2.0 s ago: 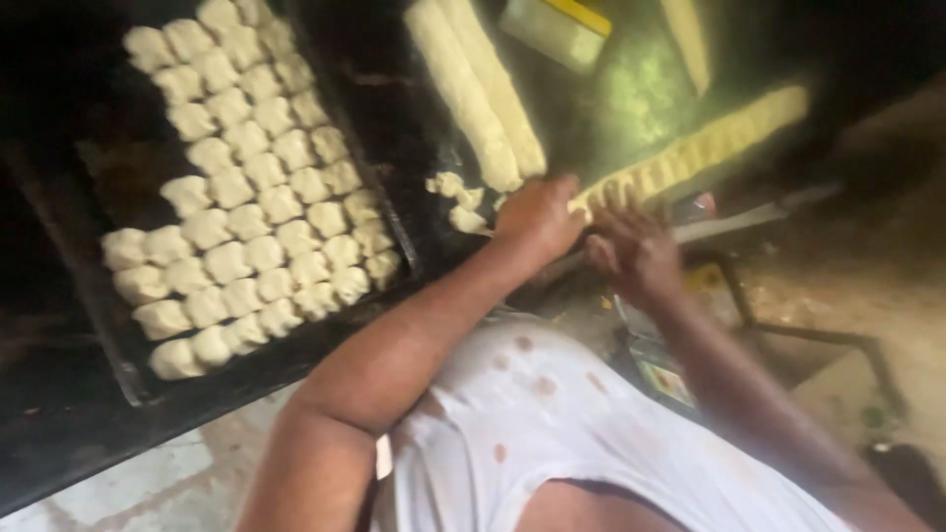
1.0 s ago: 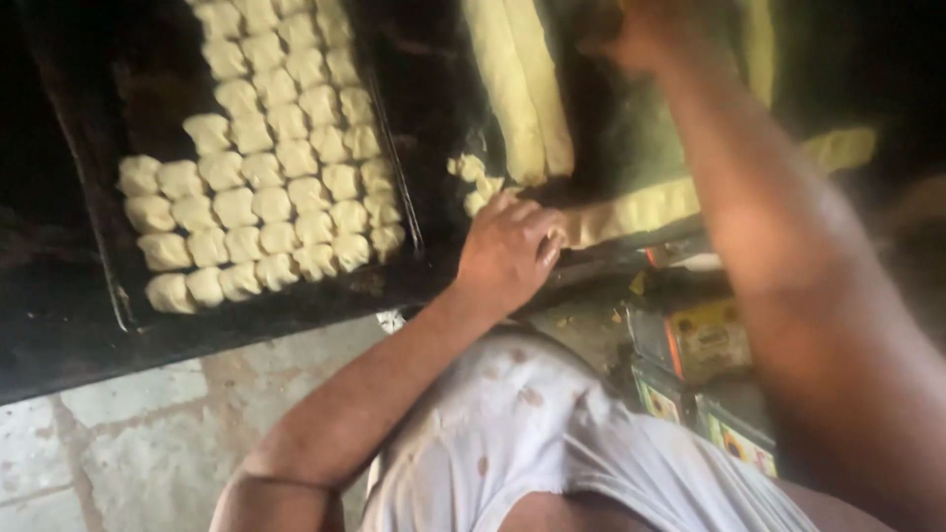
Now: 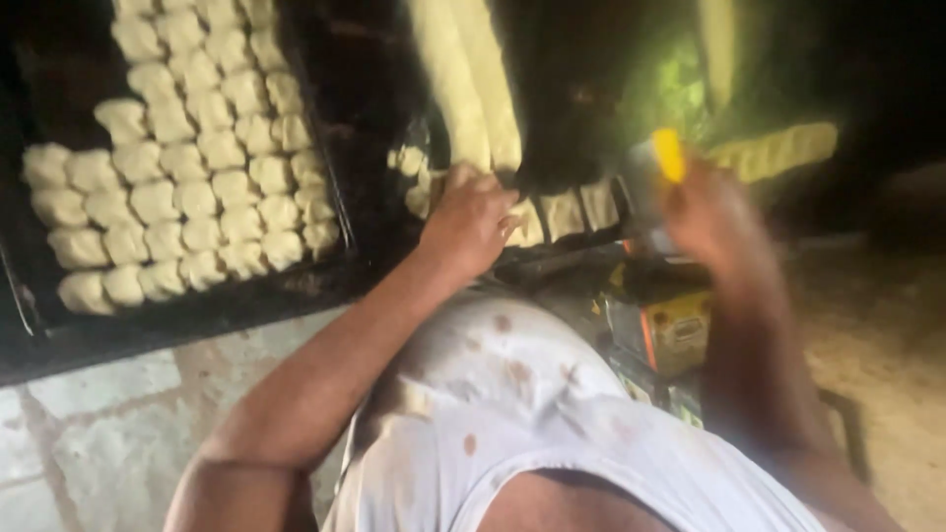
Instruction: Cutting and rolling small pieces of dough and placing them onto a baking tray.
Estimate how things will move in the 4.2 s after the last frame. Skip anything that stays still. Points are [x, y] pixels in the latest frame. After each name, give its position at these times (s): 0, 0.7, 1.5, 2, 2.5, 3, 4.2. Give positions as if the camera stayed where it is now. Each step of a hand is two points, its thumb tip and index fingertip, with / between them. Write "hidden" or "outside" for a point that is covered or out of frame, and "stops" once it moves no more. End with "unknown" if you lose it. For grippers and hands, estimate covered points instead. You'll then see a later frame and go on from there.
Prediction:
dough scraper with yellow handle: [655, 170] [835, 128] [631, 68] [576, 49] stops
small dough piece: [523, 225] [523, 225] [516, 245] [410, 199] [455, 194] [468, 198] [455, 212]
left hand: [515, 222]/[516, 199] [520, 233]/[526, 221] [505, 254]/[503, 235] [410, 219]/[387, 208] [451, 219]/[450, 189] [462, 181]/[477, 175] [458, 195]/[446, 174]
right hand: [671, 175]/[689, 166] [819, 128]/[832, 118] [630, 85]/[665, 21] [490, 210]/[479, 189] [488, 187]/[494, 181] [498, 219]/[494, 202] [487, 215]/[491, 209]

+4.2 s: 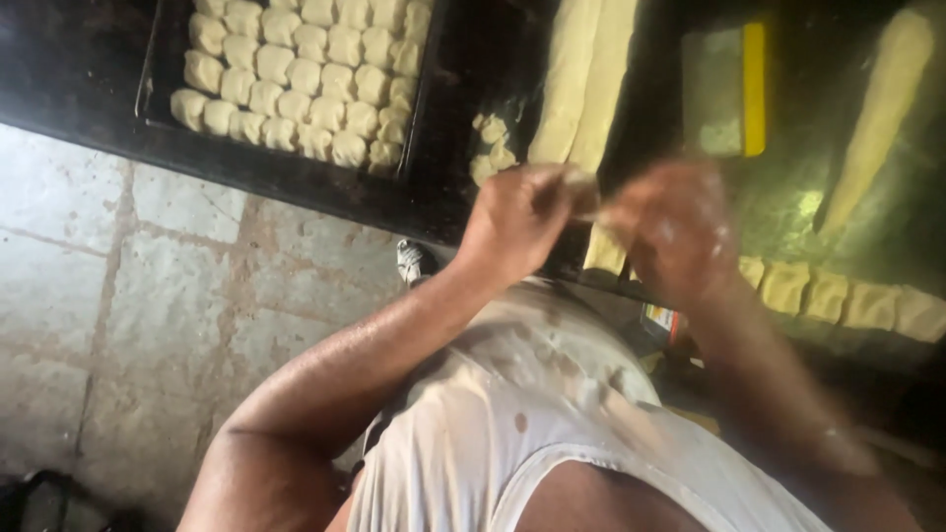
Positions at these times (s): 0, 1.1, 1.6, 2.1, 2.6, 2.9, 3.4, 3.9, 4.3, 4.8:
small dough piece: [579, 192] [431, 130] [395, 46] outside outside stops
small dough piece: [605, 248] [605, 248] [605, 248] [605, 248] [605, 248] [612, 268] [551, 235] [568, 177] [619, 198] [594, 176]
pointed dough scrap: hidden hidden hidden [542, 171] [542, 171] [542, 171] [526, 161] hidden hidden hidden
left hand: [574, 185]/[569, 163] [333, 125]/[316, 83] [390, 15]/[385, 10] outside outside [563, 222]/[562, 189] [526, 182]/[530, 159] [554, 191]/[574, 185] [594, 207]/[592, 212] [586, 192]/[593, 160]
right hand: [591, 214]/[603, 208] [505, 135]/[505, 94] [489, 53]/[486, 34] [706, 244]/[710, 229] [687, 243]/[703, 210] [631, 271]/[647, 259] [557, 230]/[557, 220] [564, 216]/[577, 184] [609, 200]/[620, 189] [584, 215]/[609, 197]

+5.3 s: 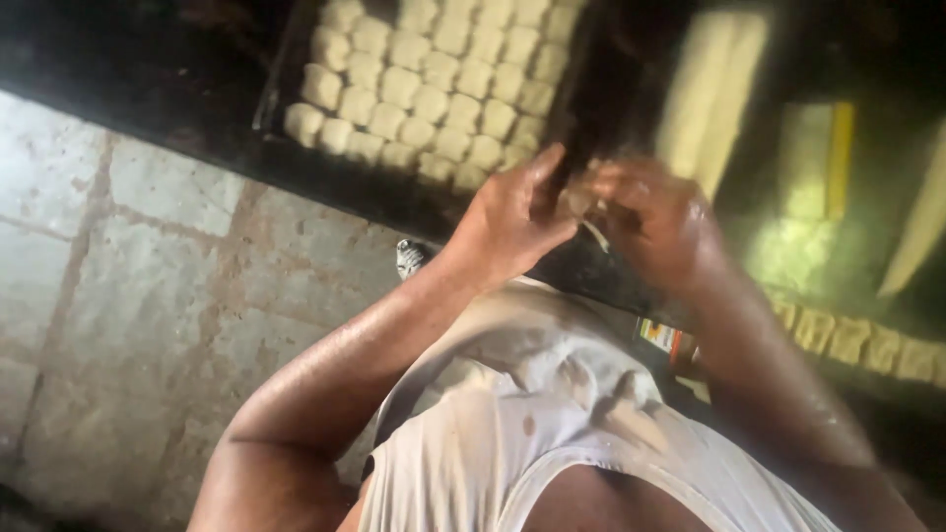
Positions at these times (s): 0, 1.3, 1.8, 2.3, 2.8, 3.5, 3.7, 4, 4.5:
small dough piece: [581, 199] hidden outside stops
small dough piece: [778, 290] [778, 290] [740, 320] [541, 181] [662, 226] [719, 265] [687, 266] [634, 216] [580, 196]
left hand: [578, 209]/[558, 148] outside [576, 224]/[586, 210] [518, 196]/[502, 141] [615, 228]/[608, 226] [646, 259]/[626, 250] [637, 254]/[637, 254] [619, 229]/[617, 201] [568, 193]/[570, 174]
right hand: [592, 205]/[584, 173] [804, 267]/[793, 259] [704, 334]/[718, 326] [583, 203]/[577, 195] [619, 212]/[633, 205] [656, 247]/[657, 228] [656, 235]/[664, 234] [655, 225]/[628, 225] [589, 267]/[592, 246]

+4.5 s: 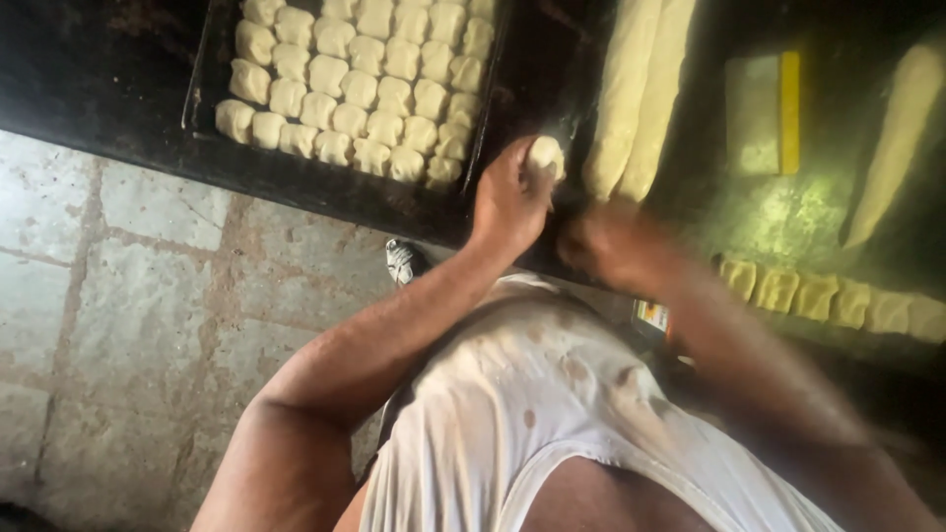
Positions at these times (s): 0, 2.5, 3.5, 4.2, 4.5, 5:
small dough piece: [736, 279] [736, 279] [492, 163] [586, 182] [609, 206] [628, 218]
left hand: [549, 160]/[549, 142] outside [496, 181]/[484, 155] [597, 203]/[608, 199] [608, 196]/[613, 177] [630, 229]/[638, 212]
right hand: [580, 235]/[581, 215] [793, 210]/[781, 193] [576, 200]/[610, 196] [585, 210]/[608, 187] [638, 216]/[648, 214] [660, 209]/[666, 205]

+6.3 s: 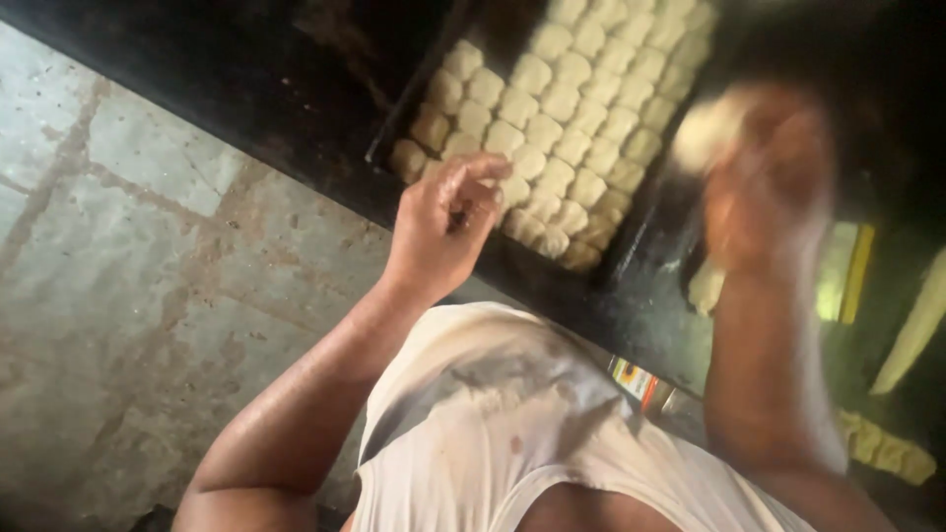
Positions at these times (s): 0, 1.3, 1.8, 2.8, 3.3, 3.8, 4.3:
small dough piece: [708, 133] hidden outside stops
small dough piece: [833, 383] [833, 383] [705, 327] [696, 304] [727, 312] [692, 269] [599, 240]
left hand: [495, 196]/[500, 164] [585, 218]/[598, 202] [675, 344]/[679, 320] [673, 308]/[662, 296] [691, 290]/[684, 283] [672, 298]/[677, 286] [598, 249]/[581, 231]
right hand: [744, 136]/[762, 109] [833, 357]/[827, 343] [686, 358]/[693, 335] [674, 294]/[683, 279] [692, 304]/[703, 294] [674, 295]/[692, 277] [616, 251]/[617, 221]

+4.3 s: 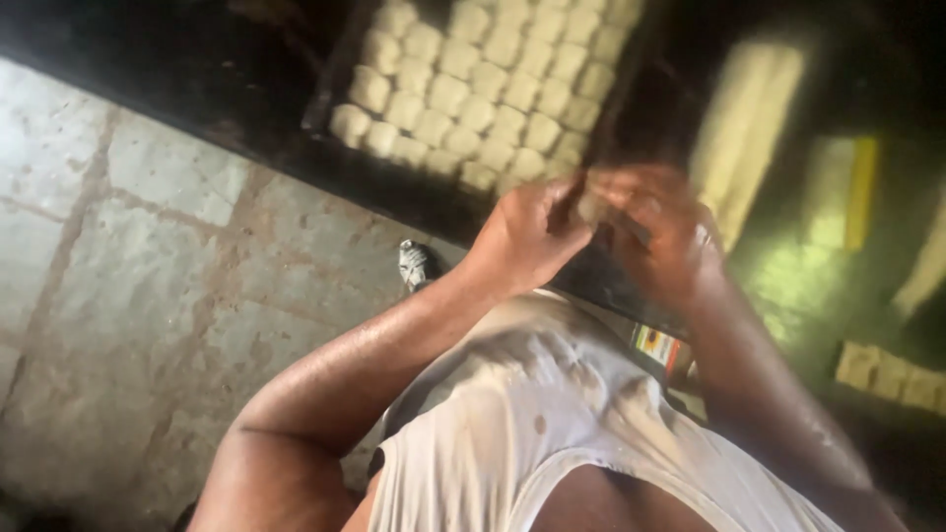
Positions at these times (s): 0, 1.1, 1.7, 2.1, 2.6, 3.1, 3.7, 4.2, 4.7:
small dough piece: [857, 365] [857, 365] [857, 365] [865, 370] [762, 280] [810, 326] [815, 308] [726, 242] [704, 227]
left hand: [594, 215]/[577, 199] outside outside [635, 233]/[669, 199] [662, 271]/[678, 272] [685, 307]/[664, 299] [709, 313]/[707, 285] [665, 244]/[666, 213] [655, 235]/[662, 214]
right hand: [612, 213]/[608, 183] [665, 182]/[664, 168] [902, 353]/[909, 336] [790, 369]/[806, 361] [679, 287]/[716, 261] [719, 290]/[725, 264] [727, 308]/[731, 301] [857, 274]/[858, 276] [686, 283]/[696, 256]

